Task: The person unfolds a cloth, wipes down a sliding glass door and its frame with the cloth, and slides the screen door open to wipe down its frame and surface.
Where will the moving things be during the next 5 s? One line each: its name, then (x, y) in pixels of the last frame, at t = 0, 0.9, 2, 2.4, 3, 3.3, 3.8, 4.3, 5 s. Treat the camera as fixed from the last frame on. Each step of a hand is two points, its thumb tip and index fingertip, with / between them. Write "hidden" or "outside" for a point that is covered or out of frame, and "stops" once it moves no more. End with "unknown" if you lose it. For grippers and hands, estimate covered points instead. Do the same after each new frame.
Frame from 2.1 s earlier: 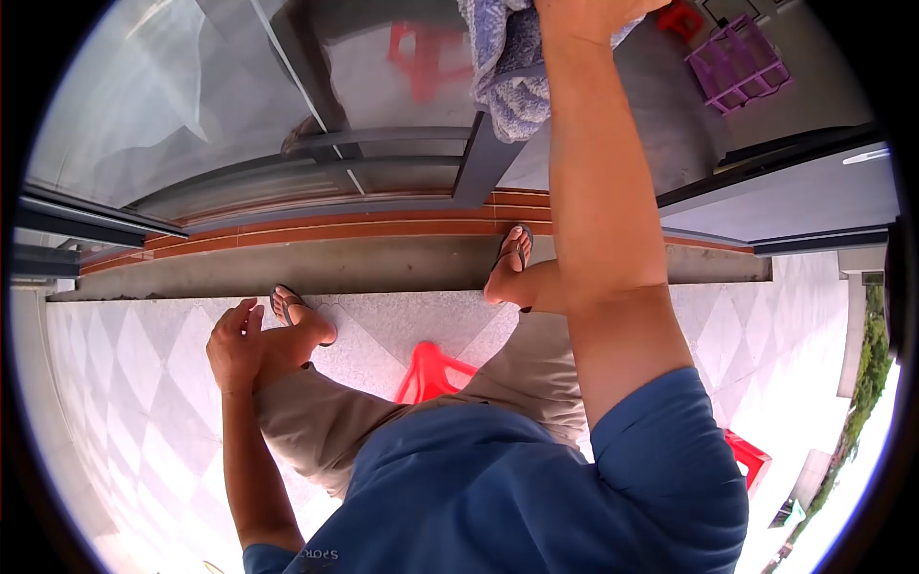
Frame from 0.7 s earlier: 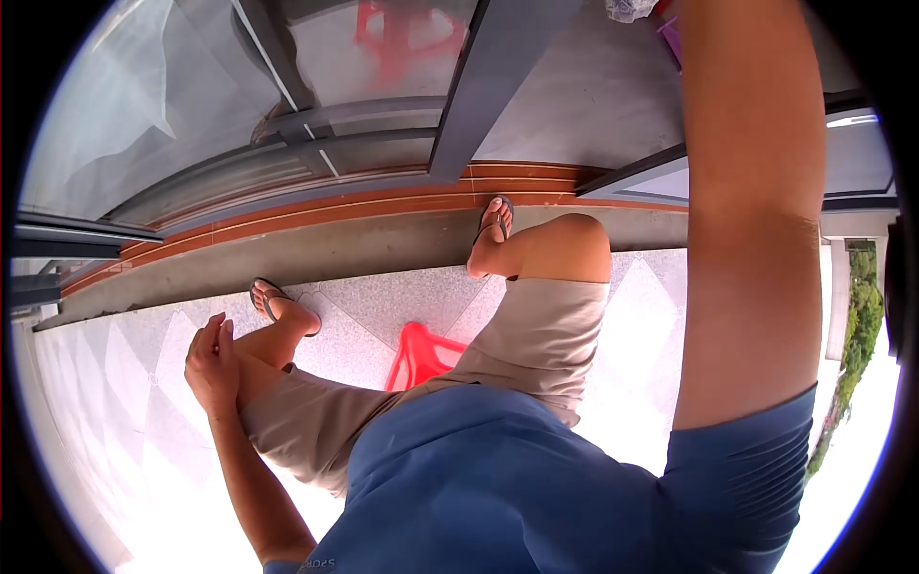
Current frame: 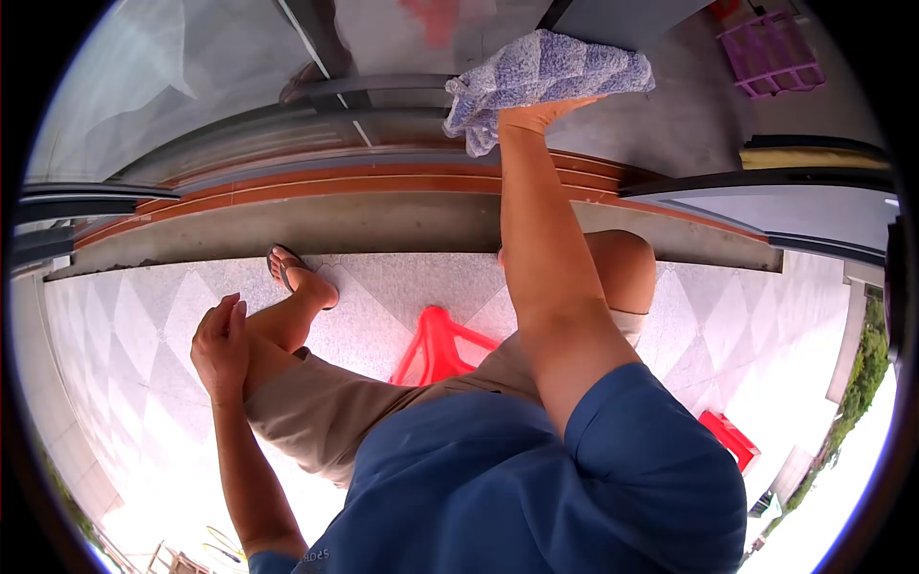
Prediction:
purple-grey cloth: (543, 72) (484, 138) (487, 168) (448, 163) (454, 167) (470, 152) (496, 153) (521, 171) (505, 164)
left hand: (237, 306)/(235, 299) (227, 304)/(229, 301) (228, 303)/(228, 302) (239, 297)/(239, 296) (248, 294)/(246, 295) (253, 286)/(251, 289) (234, 299)/(234, 301) (227, 300)/(226, 302) (231, 286)/(231, 286)
right hand: (472, 86)/(490, 64) (446, 118)/(462, 107) (463, 156)/(476, 143) (416, 158)/(429, 142) (407, 170)/(425, 158) (461, 99)/(451, 111) (530, 111)/(506, 102) (540, 141)/(524, 126) (544, 129)/(528, 125)

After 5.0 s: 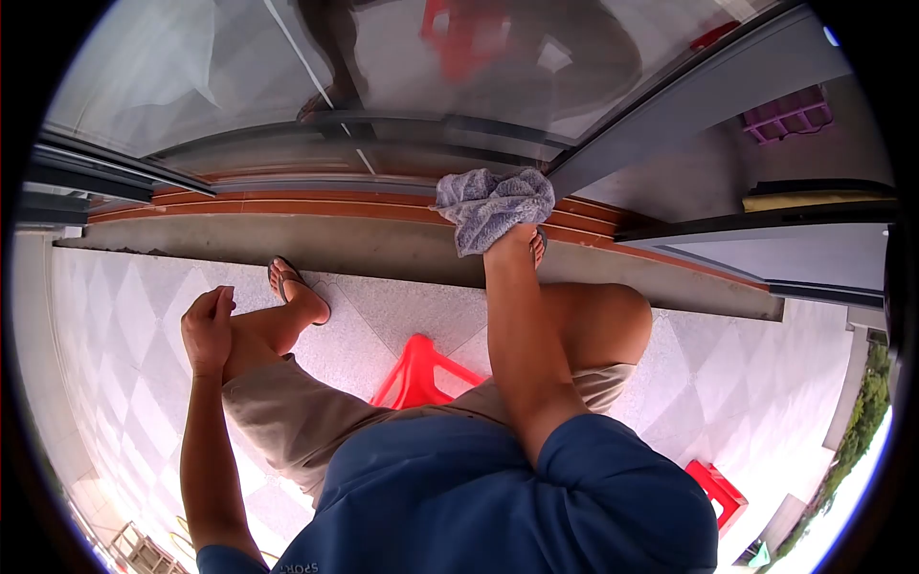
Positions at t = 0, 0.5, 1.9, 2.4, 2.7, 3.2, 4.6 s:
purple-grey cloth: (492, 205) hidden (565, 86) (495, 101) hidden (336, 173) (62, 146)
left hand: (226, 291)/(226, 291) (244, 290)/(243, 287) (214, 322)/(213, 317) (213, 337)/(213, 332) (230, 310)/(228, 299) (207, 220)/(210, 212) (266, 291)/(269, 263)

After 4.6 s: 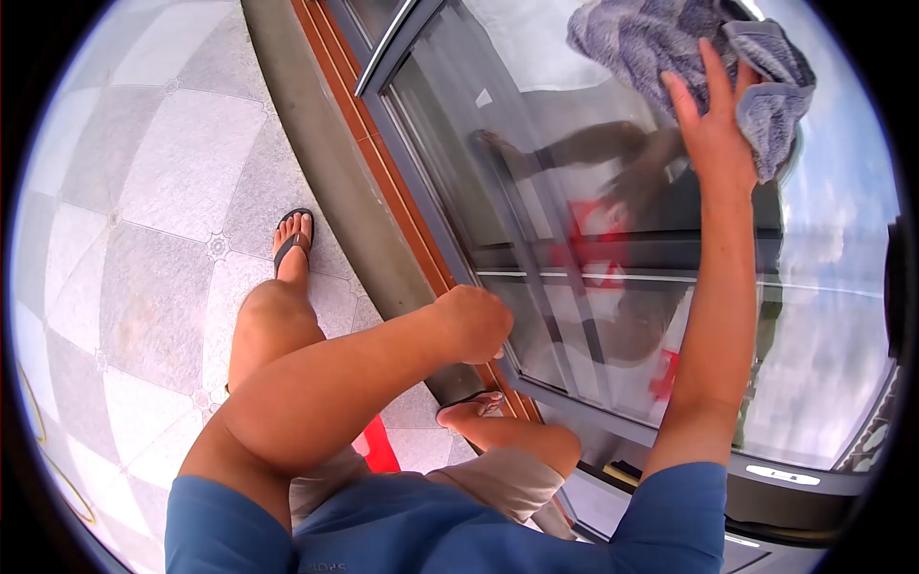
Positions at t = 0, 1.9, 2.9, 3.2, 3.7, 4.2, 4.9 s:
purple-grey cloth: (689, 60) (391, 123) (496, 199) (577, 382) (531, 248) (510, 288) (491, 324)
left hand: (492, 356)/(495, 328) (446, 317)/(456, 300) (489, 384)/(490, 360) (490, 387)/(499, 358) (461, 417)/(469, 392) (492, 380)/(486, 366) (492, 391)/(500, 365)
right hand: (660, 84)/(687, 47) (373, 116)/(374, 110) (513, 214)/(513, 198) (576, 385)/(572, 364) (522, 244)/(521, 226) (417, 160)/(414, 149) (486, 318)/(482, 308)

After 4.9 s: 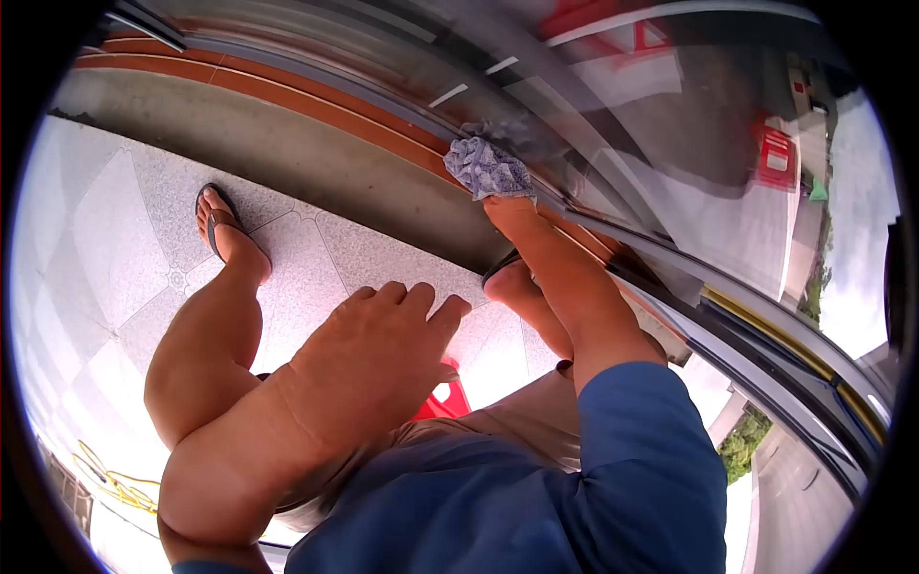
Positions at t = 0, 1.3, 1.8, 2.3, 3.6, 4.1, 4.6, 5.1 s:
purple-grey cloth: (487, 166) (541, 200) (254, 82) (340, 99) (235, 144) (400, 155) (647, 278) (705, 309)
left hand: (441, 375)/(451, 309) (433, 377)/(436, 308) (297, 394)/(294, 308) (349, 405)/(360, 322) (361, 467)/(341, 430) (357, 434)/(345, 396) (369, 267)/(361, 204) (201, 427)/(167, 384)
right hand: (476, 162)/(465, 151) (568, 219)/(561, 208) (273, 59)/(258, 55) (392, 90)/(382, 70) (229, 130)/(230, 93) (414, 157)/(415, 150) (682, 285)/(691, 273) (754, 303)/(780, 286)

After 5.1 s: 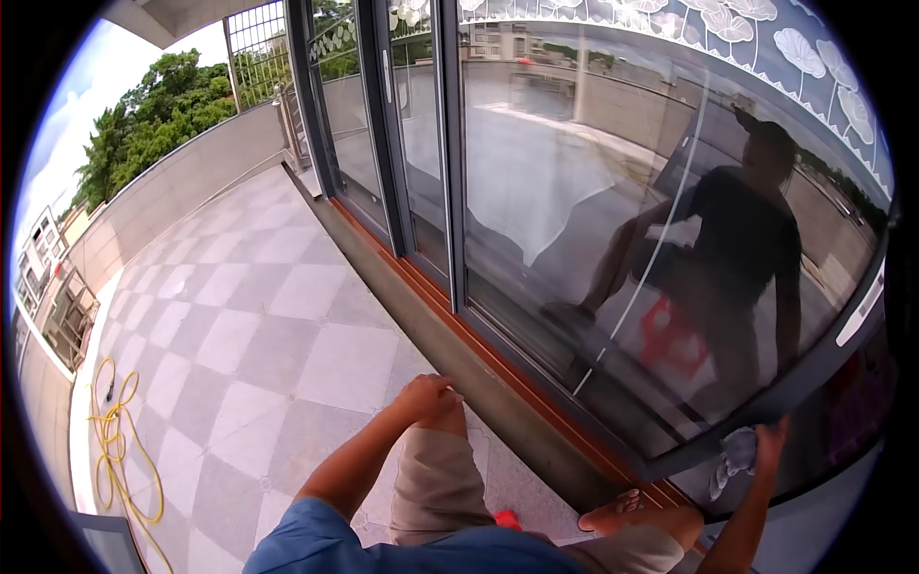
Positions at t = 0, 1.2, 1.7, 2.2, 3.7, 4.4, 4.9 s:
purple-grey cloth: (735, 459) (706, 440) (689, 433) (690, 447) (778, 567) (724, 572) outside
sliding glass door: (661, 215) (639, 280) (669, 268) (687, 290) (674, 254) (742, 100) (742, 100)
left hand: (454, 401)/(454, 382) (428, 404)/(428, 391) (449, 413)/(442, 395) (646, 433)/(663, 422) (729, 314)/(750, 297) (752, 542)/(766, 525) unknown
right hand: (763, 428)/(784, 410) (733, 405)/(761, 395) (716, 399)/(750, 377) (709, 448)/(706, 440) unknown

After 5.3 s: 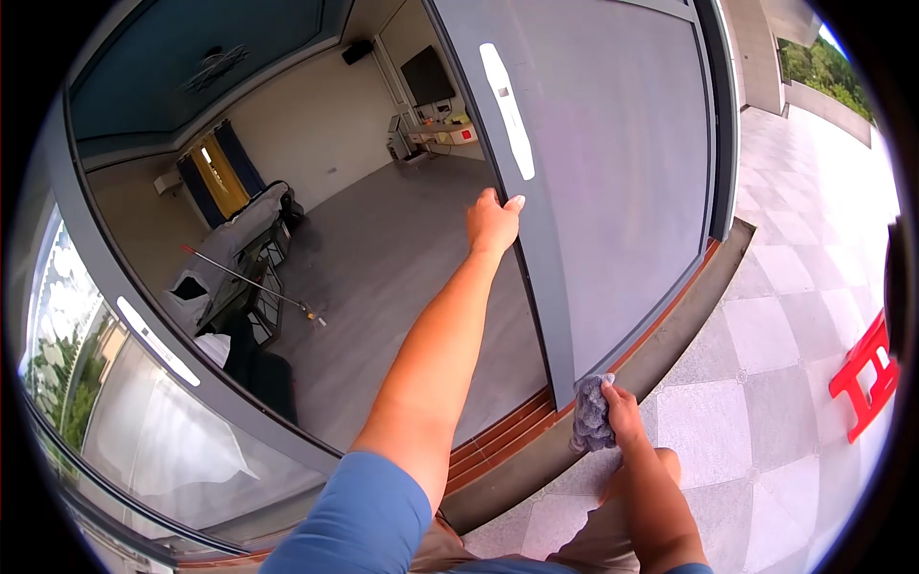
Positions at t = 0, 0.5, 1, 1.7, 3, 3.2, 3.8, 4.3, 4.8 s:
purple-grey cloth: (592, 412) (560, 433) (482, 460) (445, 498) (271, 44) (274, 58) (316, 222) (246, 128) (283, 35)
sliding screen door: (603, 165) (501, 161) stops
left hand: (520, 200)/(505, 204) (504, 388)/(497, 367) (461, 448)/(473, 448) (434, 496)/(443, 481) outside/(223, 4) (273, 1)/(249, 3) (318, 171)/(313, 165) (274, 70)/(256, 72) (289, 44)/(280, 10)
right hand: (605, 382)/(594, 394) (573, 402)/(558, 413) (516, 452)/(514, 425) (465, 495)/(464, 482) (535, 479)/(539, 474) (529, 478)/(533, 474) (525, 491)/(530, 487) (537, 492)/(541, 484) (516, 483)/(521, 480)

